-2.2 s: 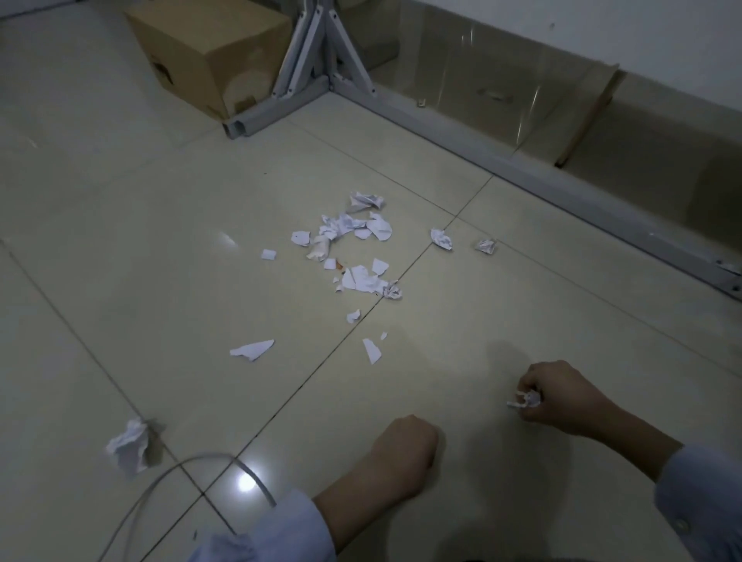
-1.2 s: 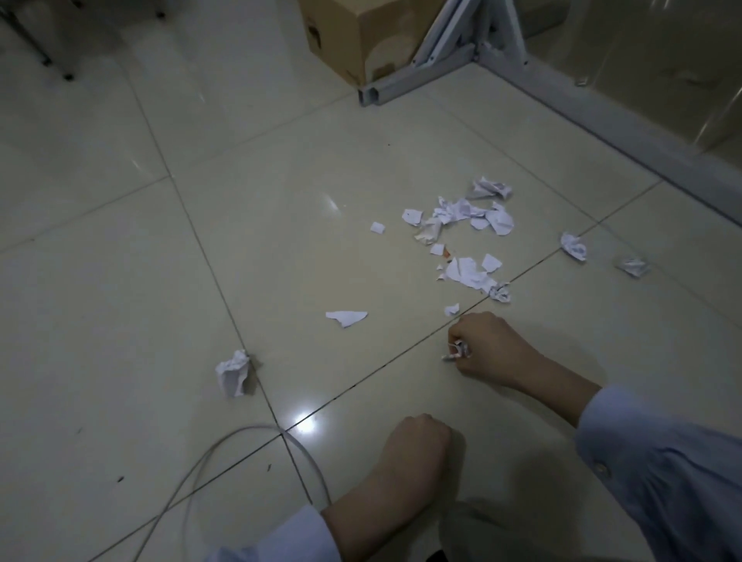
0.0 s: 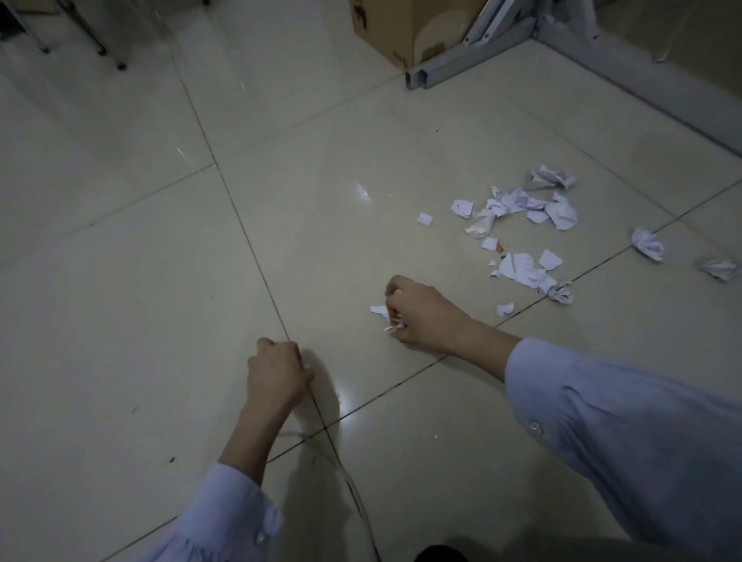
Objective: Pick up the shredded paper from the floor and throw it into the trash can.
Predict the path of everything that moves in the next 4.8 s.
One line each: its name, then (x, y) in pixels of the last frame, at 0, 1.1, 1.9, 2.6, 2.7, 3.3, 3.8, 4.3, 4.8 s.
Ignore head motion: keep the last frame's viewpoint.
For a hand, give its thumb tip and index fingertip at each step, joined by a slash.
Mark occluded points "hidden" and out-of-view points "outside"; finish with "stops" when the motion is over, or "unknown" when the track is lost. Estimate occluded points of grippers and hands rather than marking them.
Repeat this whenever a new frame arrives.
small wad of paper scraps: (395, 327) (555, 355) outside hidden hidden hidden hidden hidden hidden
left hand: (308, 367)/(295, 365) (381, 321)/(380, 307) outside unknown
right hand: (399, 328)/(398, 322) (555, 352)/(565, 350) outside unknown

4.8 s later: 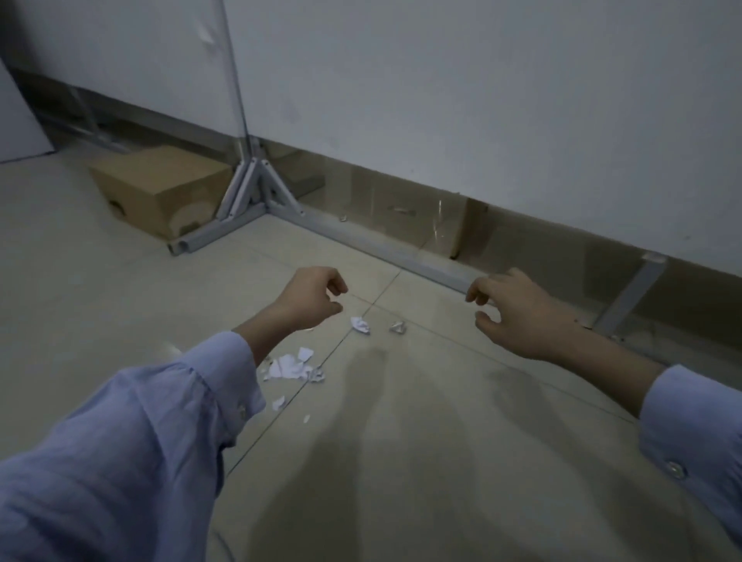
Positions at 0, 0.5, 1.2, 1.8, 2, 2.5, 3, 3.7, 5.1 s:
pile of shredded white paper: (290, 367) (290, 367) (290, 367) (290, 367) (282, 336) (270, 330) (286, 347) (293, 369) (351, 354)
crumpled white paper scrap: (361, 324) (361, 324) (361, 324) (349, 324) (334, 312) hidden hidden hidden hidden
left hand: (341, 306)/(343, 290) (259, 382)/(260, 359) (233, 364)/(227, 359) (256, 355)/(221, 335) (263, 353)/(232, 332) (268, 350)/(241, 321) (277, 350)/(269, 334) (278, 375)/(276, 364) (295, 349)/(288, 353)
right hand: (472, 307)/(466, 295) (391, 346)/(385, 326) (396, 347)/(400, 315) (352, 333)/(343, 321) (337, 319)/(327, 310) (279, 314)/(274, 299) (287, 335)/(276, 327) (299, 366)/(287, 357) (346, 349)/(341, 344)

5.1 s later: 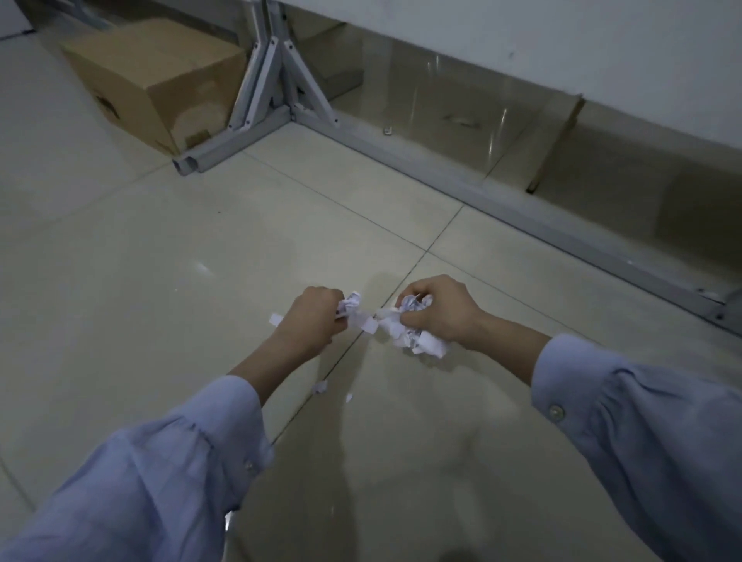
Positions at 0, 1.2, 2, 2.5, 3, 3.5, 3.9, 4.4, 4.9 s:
pile of shredded white paper: (410, 326) outside hidden hidden outside hidden hidden hidden hidden
handful of shredded paper: (354, 311) outside hidden hidden hidden hidden hidden hidden hidden
left hand: (338, 312)/(330, 319) outside unknown
right hand: (405, 319)/(398, 311) outside unknown

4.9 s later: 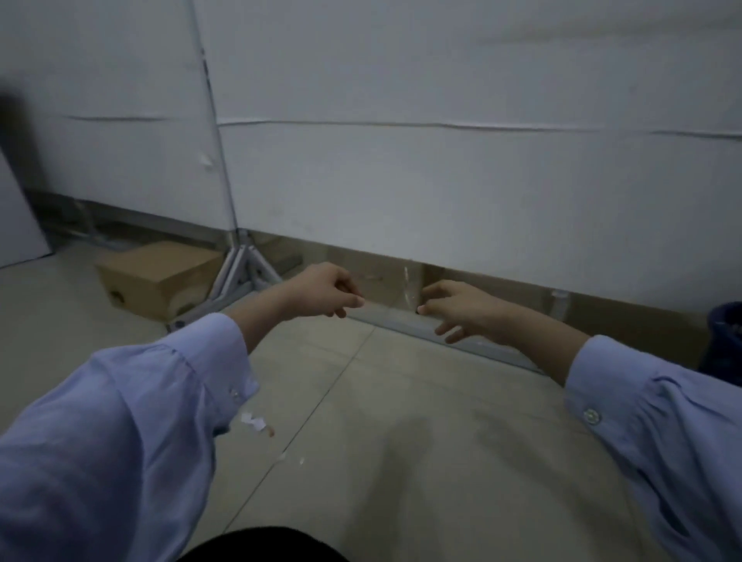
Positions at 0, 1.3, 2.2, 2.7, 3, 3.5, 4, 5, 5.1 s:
small white paper bits: (253, 422) (253, 422) hidden hidden (245, 426) (297, 382) (353, 338) (645, 281) (687, 287)
left hand: (362, 300)/(359, 301) (280, 458)/(274, 458) (251, 430)/(248, 431) (252, 428)/(246, 426) (248, 429)/(247, 421) (303, 384)/(298, 378) (361, 340)/(355, 333) (656, 284)/(653, 274) (697, 288)/(692, 279)
right hand: (419, 306)/(425, 291) (296, 466)/(302, 450) (269, 431)/(267, 424) (268, 432)/(267, 438) (295, 418)/(295, 422) (356, 379)/(359, 383) (418, 353)/(421, 358) outside outside

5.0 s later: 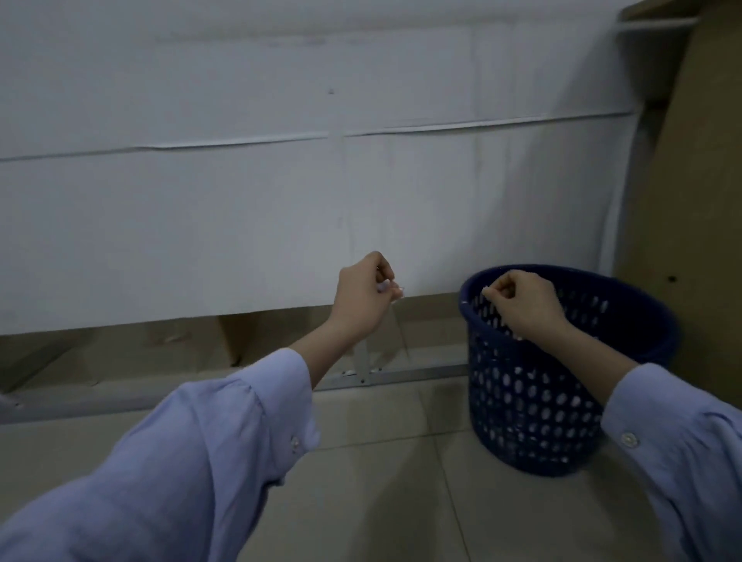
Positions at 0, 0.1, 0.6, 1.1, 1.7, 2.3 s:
small white paper bits: (388, 289) (422, 284) (500, 301) (526, 321) hidden hidden
left hand: (397, 289)/(388, 282) (429, 284)/(420, 277) (507, 295)/(497, 295) (524, 316)/(526, 316) (533, 317)/(539, 308) (531, 316)/(533, 306)
right hand: (485, 286)/(493, 297) (523, 292)/(531, 304) (555, 320)/(556, 332) (563, 316)/(559, 329) (559, 320)/(563, 330) (559, 319)/(559, 321)

